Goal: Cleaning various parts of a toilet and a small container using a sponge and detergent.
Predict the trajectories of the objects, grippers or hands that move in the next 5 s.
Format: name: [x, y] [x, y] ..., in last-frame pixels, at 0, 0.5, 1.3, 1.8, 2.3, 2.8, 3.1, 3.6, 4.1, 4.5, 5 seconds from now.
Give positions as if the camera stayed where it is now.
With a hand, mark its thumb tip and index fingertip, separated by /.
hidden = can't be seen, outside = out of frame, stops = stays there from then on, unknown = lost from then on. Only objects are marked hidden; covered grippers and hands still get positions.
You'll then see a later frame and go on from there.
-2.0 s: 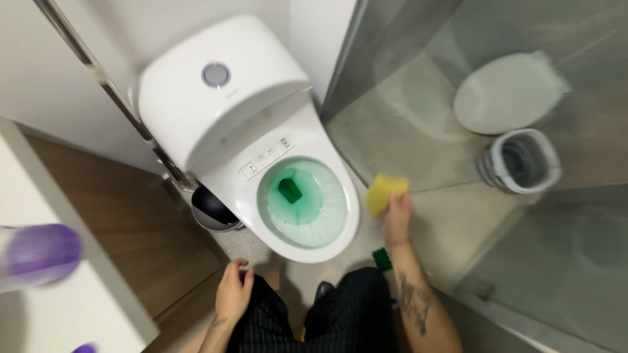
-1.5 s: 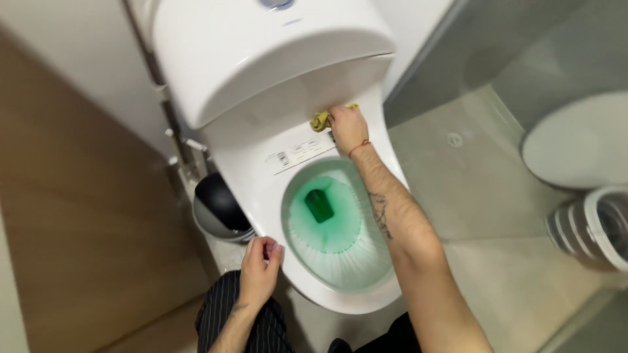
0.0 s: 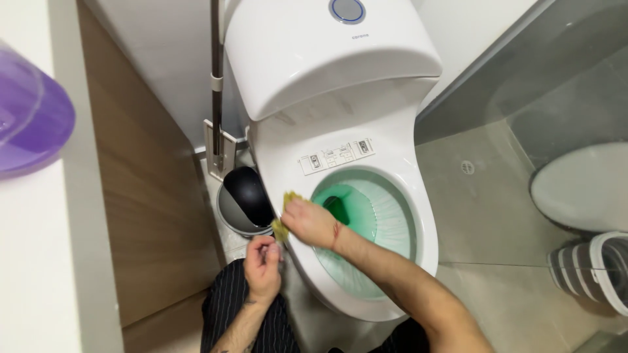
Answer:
yellow cleaning cloth: [286, 215] [310, 227] [311, 224] [267, 186] [296, 131] [297, 189] [289, 156] [309, 137] [276, 164] [291, 150] [300, 268]
left hand: [275, 247]/[274, 242] [281, 210]/[297, 209] [284, 225]/[278, 217] [258, 229]/[253, 223] [261, 228]/[258, 223] stops
right hand: [291, 226]/[290, 222] [315, 208]/[304, 204] [321, 208]/[316, 202] [265, 195]/[269, 189] [292, 139]/[300, 127] [300, 203]/[300, 199] [298, 174]/[298, 161] [313, 150]/[313, 141] [273, 163]/[276, 158] [299, 153]/[297, 143] [314, 286]/[302, 276]

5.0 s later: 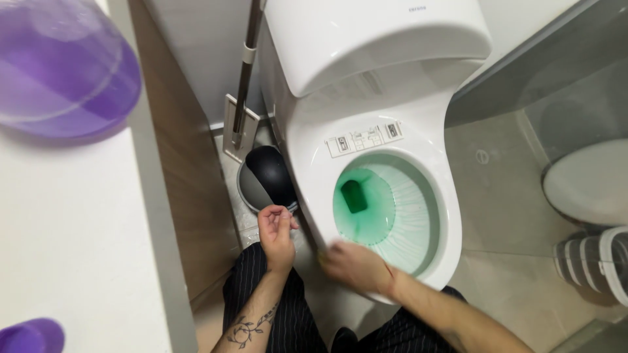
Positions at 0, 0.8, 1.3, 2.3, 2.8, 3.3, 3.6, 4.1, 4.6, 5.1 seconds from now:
yellow cleaning cloth: [323, 256] [341, 149] [378, 104] [409, 126] [395, 105] [433, 197] [441, 256] [433, 161] [430, 138] [485, 184]
left hand: [286, 215]/[281, 209] [303, 217]/[293, 212] [304, 222]/[295, 214] [313, 223]/[303, 218] [312, 226]/[304, 220] [311, 229]/[302, 221] [302, 223]/[294, 217] [300, 226]/[290, 217] [298, 231]/[287, 221] [298, 233]/[288, 223]
right hand: [338, 274]/[326, 265] [341, 168]/[336, 162] [386, 121]/[378, 113] [408, 139]/[405, 134] [405, 116]/[396, 113] [446, 210]/[437, 207] [454, 272]/[445, 266] [443, 174]/[435, 166] [430, 153]/[426, 139] [489, 187]/[486, 179]

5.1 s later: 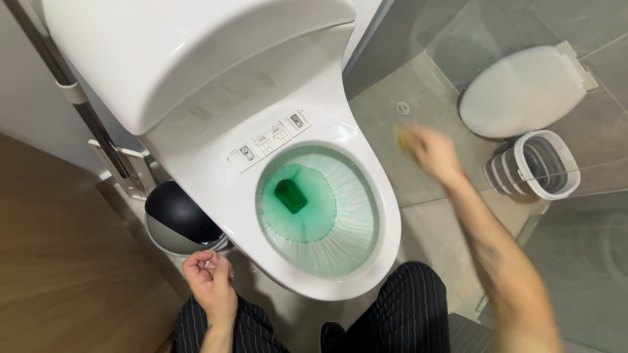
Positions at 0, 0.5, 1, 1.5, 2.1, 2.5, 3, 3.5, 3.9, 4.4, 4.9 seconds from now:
yellow cleaning cloth: [404, 138] [377, 158] [346, 290] [205, 212] [233, 128] [196, 217] [68, 121] [237, 231] [365, 282] [244, 217] [415, 233]
left hand: [225, 260]/[208, 255] [214, 257]/[199, 256] [217, 257]/[201, 255] [207, 262]/[191, 262] [204, 259]/[186, 256] [192, 259]/[173, 258] [193, 256]/[174, 255] [187, 258]/[169, 258] [182, 263]/[164, 263] [187, 264]/[170, 264] [193, 267]/[174, 266]
right hand: [408, 141]/[405, 133] [384, 178]/[371, 161] [344, 299]/[342, 278] [218, 231]/[204, 206] [245, 135]/[234, 115] [211, 240]/[200, 236] [74, 169]/[67, 154] [257, 275]/[257, 267] [365, 328]/[360, 321] [223, 253]/[222, 246] [416, 255]/[412, 241]

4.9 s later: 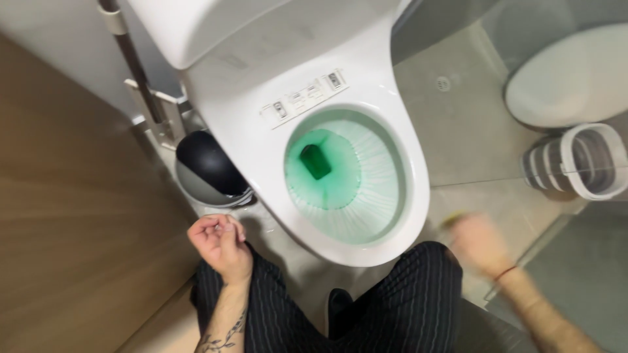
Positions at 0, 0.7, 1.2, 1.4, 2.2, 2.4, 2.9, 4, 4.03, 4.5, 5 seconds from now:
yellow cleaning cloth: [453, 222] [396, 84] [420, 245] [449, 180] [386, 81] [414, 112] outside [378, 145] [375, 147] [369, 164] [382, 153]
left hand: [229, 223]/[213, 220] [239, 220]/[223, 216] [245, 214]/[231, 211] [261, 210]/[251, 205] [275, 207]/[262, 208] [275, 205]/[262, 205] [273, 207]/[261, 208] [355, 134]/[353, 134] [354, 133]/[351, 133] [382, 134]/[380, 127] [364, 164]/[346, 127]
right hand: [451, 244]/[448, 229] [393, 97]/[392, 91] [425, 248]/[420, 242] [462, 179]/[455, 170] [388, 88]/[385, 86] [411, 111]/[407, 107] outside [400, 164]/[381, 127] [399, 162]/[382, 130] [378, 172]/[364, 140] [397, 155]/[395, 145]

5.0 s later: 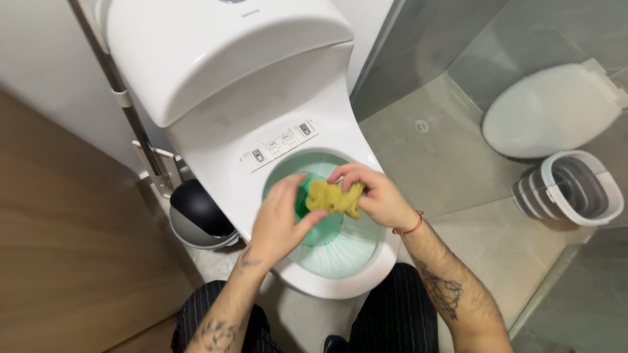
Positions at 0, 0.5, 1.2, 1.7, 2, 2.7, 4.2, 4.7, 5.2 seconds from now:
yellow cleaning cloth: [335, 197] [346, 194] [312, 119] [360, 132] [284, 126] [283, 118] [303, 106] [403, 160] [321, 109]
left hand: [317, 207]/[300, 177] [318, 204]/[308, 186] [241, 256]/[234, 249] [244, 254]/[236, 246] [245, 253]/[239, 245] [246, 251]/[238, 241] [245, 257]/[239, 246] stops
right hand: [352, 198]/[347, 190] [349, 190]/[346, 177] [321, 127]/[313, 123] [358, 125]/[357, 123] [295, 134]/[285, 132] [301, 125]/[288, 118] [313, 118]/[309, 115] [400, 147]/[400, 145] [330, 123]/[325, 114]

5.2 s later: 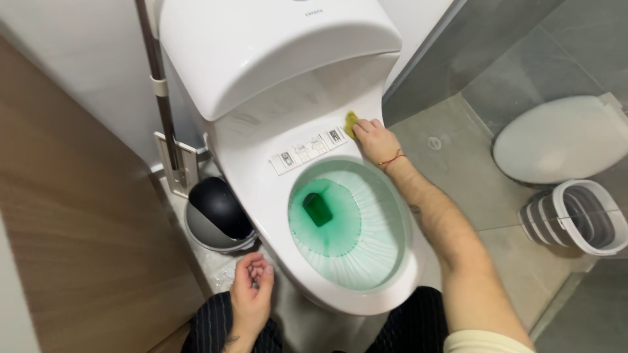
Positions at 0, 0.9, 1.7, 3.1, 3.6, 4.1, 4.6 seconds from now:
yellow cleaning cloth: [350, 124] [397, 145] [418, 212] [290, 278] [398, 352] [298, 266] [447, 249]
left hand: [270, 269]/[262, 256] [276, 268]/[267, 256] [265, 265]/[254, 255] [245, 269]/[231, 260] [245, 271]/[230, 262] [242, 272]/[229, 264] [248, 275]/[234, 267]
right hand: [359, 138]/[354, 129] [395, 155]/[393, 149] [422, 211]/[411, 206] [295, 319]/[301, 309] [398, 344]/[393, 340] [309, 302]/[295, 278] [460, 244]/[450, 238]

